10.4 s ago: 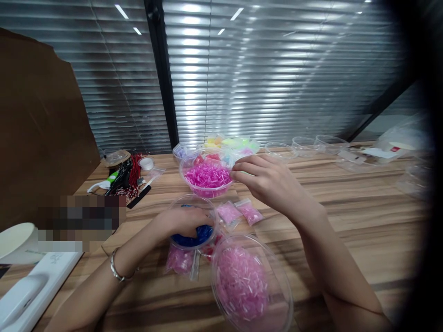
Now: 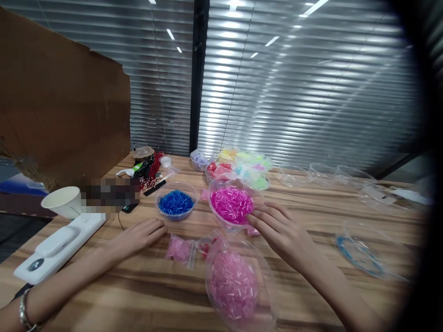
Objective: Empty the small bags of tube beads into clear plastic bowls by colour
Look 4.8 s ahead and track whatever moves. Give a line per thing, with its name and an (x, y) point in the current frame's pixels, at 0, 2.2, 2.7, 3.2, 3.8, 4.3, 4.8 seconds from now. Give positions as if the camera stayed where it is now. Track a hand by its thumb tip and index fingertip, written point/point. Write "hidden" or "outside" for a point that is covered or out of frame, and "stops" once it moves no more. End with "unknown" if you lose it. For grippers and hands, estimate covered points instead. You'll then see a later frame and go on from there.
clear bowl of magenta beads: (231, 205) hidden hidden (198, 155) stops
clear bowl of dark blue beads: (175, 202) hidden hidden (197, 164) stops
clear bowl with a few teal beads: (367, 253) (367, 253) (367, 253) (373, 255) (287, 225) (243, 213) (185, 201)
right hand: (259, 224)/(247, 218) (346, 263)/(361, 244) (354, 266)/(357, 246) (359, 266)/(358, 251) (310, 259)/(297, 249) (272, 246)/(259, 240) (260, 267)/(248, 239)

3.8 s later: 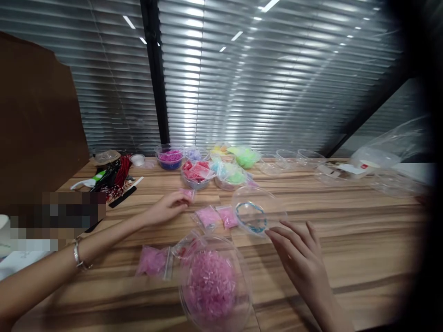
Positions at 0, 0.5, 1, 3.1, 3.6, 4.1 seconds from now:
clear bowl of light pink beads: (214, 281) (214, 281) (213, 283) (146, 186) stops
clear bowl with a few teal beads: (258, 213) (214, 210) (156, 207) hidden (193, 258) (195, 265)
small bag of purple beads: hidden (249, 184) (249, 184) (253, 179) (261, 180) (255, 181)
left hand: (189, 206)/(192, 202) (187, 206)/(196, 198) (132, 209)/(143, 205) unknown
right hand: (278, 241)/(266, 234) (243, 238)/(230, 235) (236, 260)/(224, 234) (252, 186)/(258, 179) (263, 184)/(265, 181) (262, 186)/(272, 175)

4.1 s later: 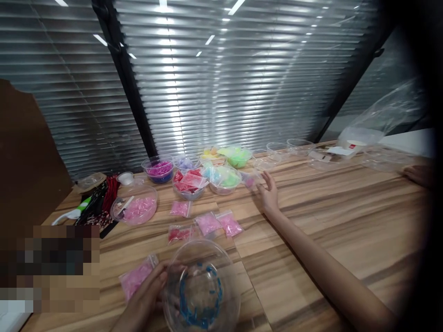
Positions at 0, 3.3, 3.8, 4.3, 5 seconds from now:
clear bowl with a few teal beads: (201, 290) (185, 295) (100, 261) (89, 266) (91, 268)
clear bowl for red beads: (265, 162) hidden (242, 297) (198, 330) (190, 331)
left hand: (168, 269)/(178, 262) (162, 280)/(165, 258) (79, 261)/(73, 247) (101, 276)/(99, 254) (183, 242)/(188, 237)

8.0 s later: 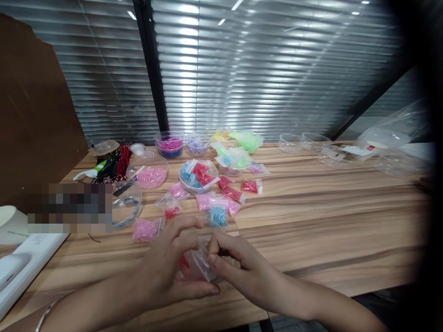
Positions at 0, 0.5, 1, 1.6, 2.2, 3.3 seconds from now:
small bag of red beads: (196, 264) (200, 248) (190, 253) (176, 258) (130, 252) hidden
small bag with a few red beads: (169, 207) (169, 207) (169, 207) (166, 208) (187, 204) (197, 249)
left hand: (212, 285)/(209, 243) (187, 260)/(200, 250) (179, 257)/(201, 278) (185, 296)/(204, 288) (145, 280)/(164, 273) (172, 246)/(182, 230)
right hand: (207, 259)/(214, 271) (223, 247)/(224, 258) (234, 238)/(233, 247) (162, 213)/(167, 197) (191, 214)/(178, 189) (218, 254)/(184, 254)

